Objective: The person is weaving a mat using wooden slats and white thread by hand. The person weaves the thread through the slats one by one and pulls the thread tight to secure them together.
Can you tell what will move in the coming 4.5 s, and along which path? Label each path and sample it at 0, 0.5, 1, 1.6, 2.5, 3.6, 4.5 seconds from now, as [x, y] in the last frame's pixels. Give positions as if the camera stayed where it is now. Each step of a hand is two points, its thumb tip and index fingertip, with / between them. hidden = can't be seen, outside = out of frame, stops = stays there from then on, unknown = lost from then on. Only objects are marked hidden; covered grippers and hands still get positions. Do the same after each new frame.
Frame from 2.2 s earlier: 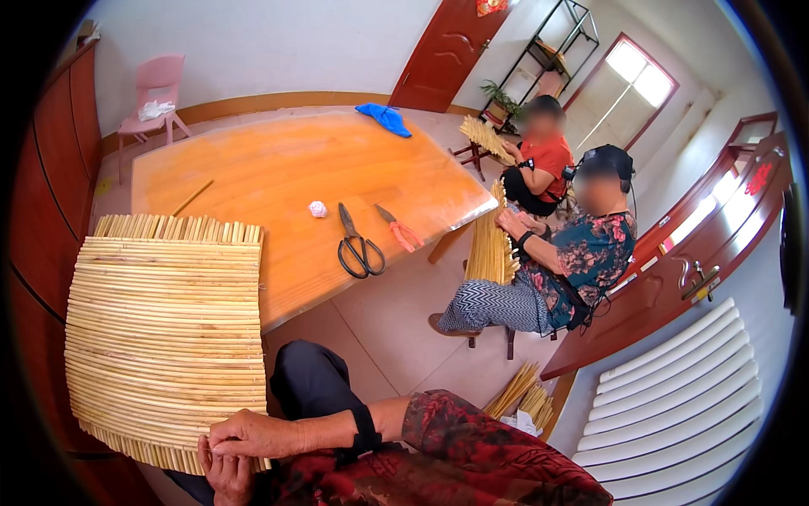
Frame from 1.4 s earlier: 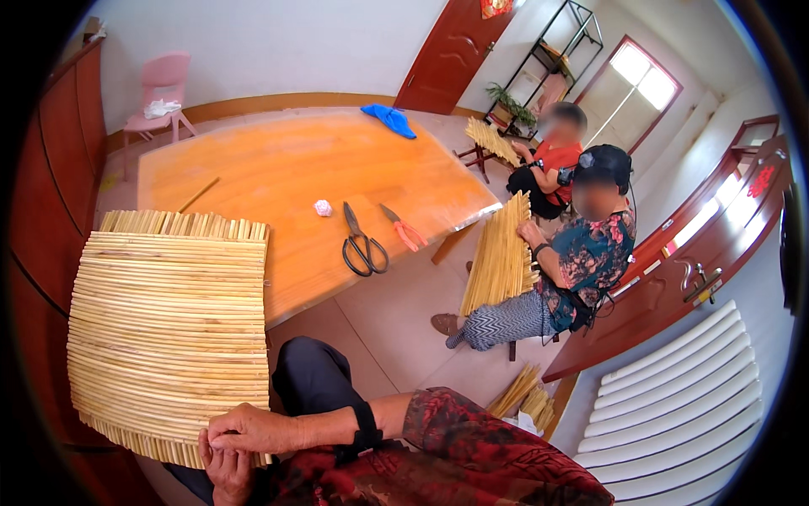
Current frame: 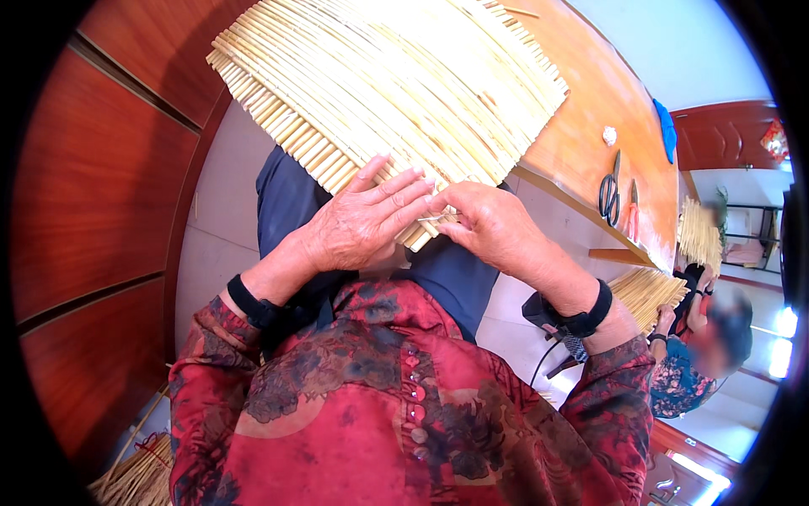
woven wooden slat mat: [394, 101] [391, 102] [394, 99] [399, 99] [389, 80] [417, 64] [416, 80]
white thread: [432, 218] [462, 250] [477, 225] [451, 269] [488, 139] [503, 184] hidden
metal sewing needle: hidden [449, 234] [492, 147] hidden hidden hidden hidden
left hand: [388, 231]/[432, 196] [398, 237]/[428, 215] [401, 253]/[421, 220] [400, 247]/[426, 213] [409, 238]/[429, 210] [387, 230]/[404, 214] [401, 235]/[426, 219]
right hand: [444, 229]/[446, 213] [457, 244]/[462, 249] [501, 161]/[490, 164] [480, 321]/[468, 331] [576, 47]/[565, 42] [415, 232]/[415, 235] [489, 196]/[469, 204]

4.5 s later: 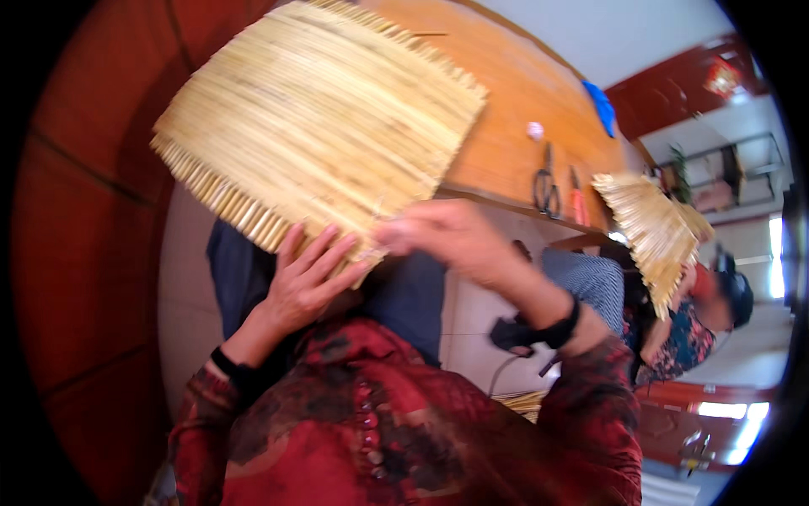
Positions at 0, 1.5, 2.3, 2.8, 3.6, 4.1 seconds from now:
woven wooden slat mat: [324, 133] [307, 158] [303, 156] [306, 159] [305, 164] [301, 166]
white thread: hidden [515, 204] [502, 142] [414, 245] hidden hidden
metal sewing needle: hidden hidden hidden [394, 254] [366, 257] [365, 259]
left hand: [342, 280]/[359, 260] [326, 253]/[339, 233] stops
right hand: [397, 230]/[386, 240] [661, 161]/[657, 158] [611, 57]/[599, 19] [402, 258]/[392, 239] [394, 256]/[391, 254] [394, 260]/[387, 259]

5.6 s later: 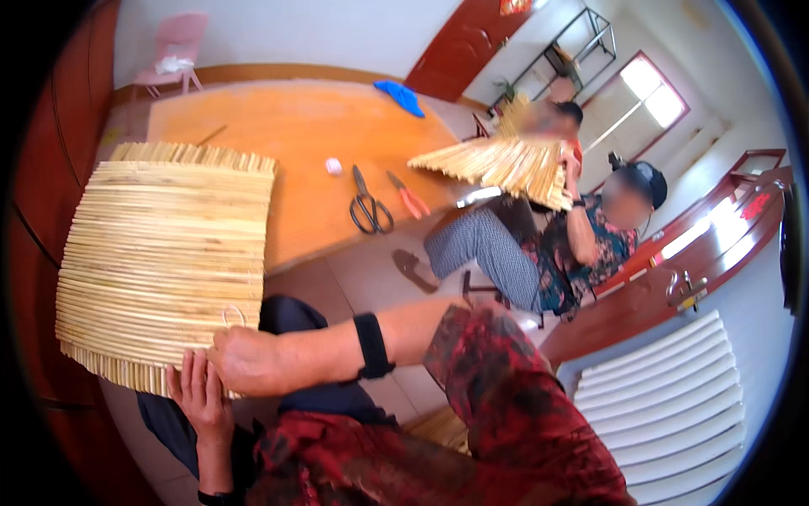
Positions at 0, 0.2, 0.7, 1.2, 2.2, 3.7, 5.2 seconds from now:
woven wooden slat mat: [167, 263] [170, 264] [167, 265] [176, 275] [177, 318] [181, 326] [165, 317]
white thread: [234, 314] [237, 313] [243, 340] [251, 368] [239, 331] [238, 332] [235, 339]
left hand: [214, 384]/[210, 368] [216, 384]/[211, 371] [213, 387]/[211, 371] [215, 393]/[215, 376] [210, 386]/[214, 364] [214, 382]/[211, 359] [236, 389]/[228, 366]
right hand: [238, 386]/[237, 376] [235, 381]/[235, 374] [239, 375]/[240, 368] [222, 357]/[224, 350] [261, 374]/[259, 367] [270, 375]/[269, 376] [270, 371]/[269, 370]

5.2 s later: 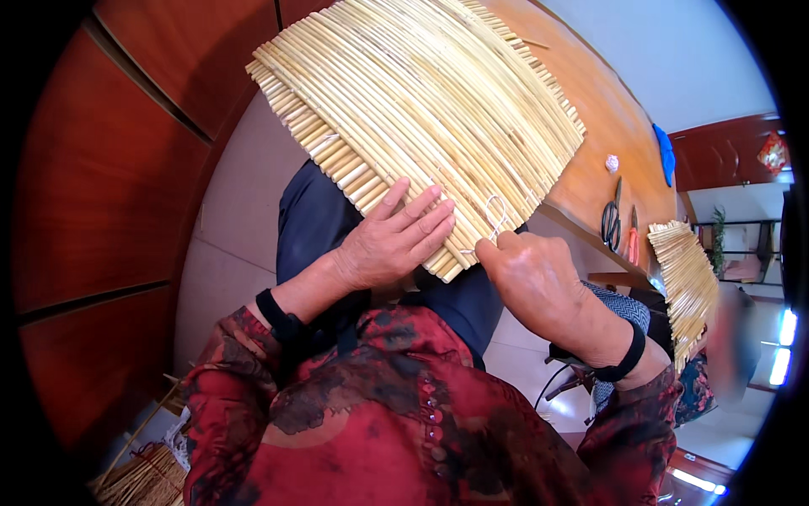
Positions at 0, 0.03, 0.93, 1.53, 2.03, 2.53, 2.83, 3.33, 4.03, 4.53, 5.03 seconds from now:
woven wooden slat mat: [423, 126] [422, 127] [414, 197] [472, 249] [446, 195] [415, 156] [403, 164] [400, 204] [406, 167] [408, 171] [418, 173]
white thread: [496, 213] [495, 213] [492, 266] [533, 264] [497, 178] [484, 142] [469, 153] [427, 184] [435, 158] [462, 214] [469, 222]
metal sewing needle: [470, 252] [470, 252] [471, 260] [482, 252] [465, 151] [463, 117] [443, 118] [382, 125] [409, 113] hidden hidden
left hand: [428, 243]/[447, 220] [428, 243]/[446, 221] [430, 239]/[429, 236] [443, 258]/[443, 245] [422, 170]/[429, 143] [427, 125]/[437, 110] [409, 135]/[409, 125] [327, 138]/[332, 112] [348, 115]/[363, 98] [368, 170]/[392, 151] [379, 181]/[406, 163]
right hand: [498, 265]/[502, 265] [500, 265]/[503, 264] [510, 244]/[494, 237] [505, 228]/[495, 229] [485, 148]/[477, 146] [476, 119]/[469, 114] [452, 139]/[445, 133] [413, 136]/[409, 134] [435, 125]/[429, 121] [455, 180]/[449, 180] [463, 193]/[458, 191]

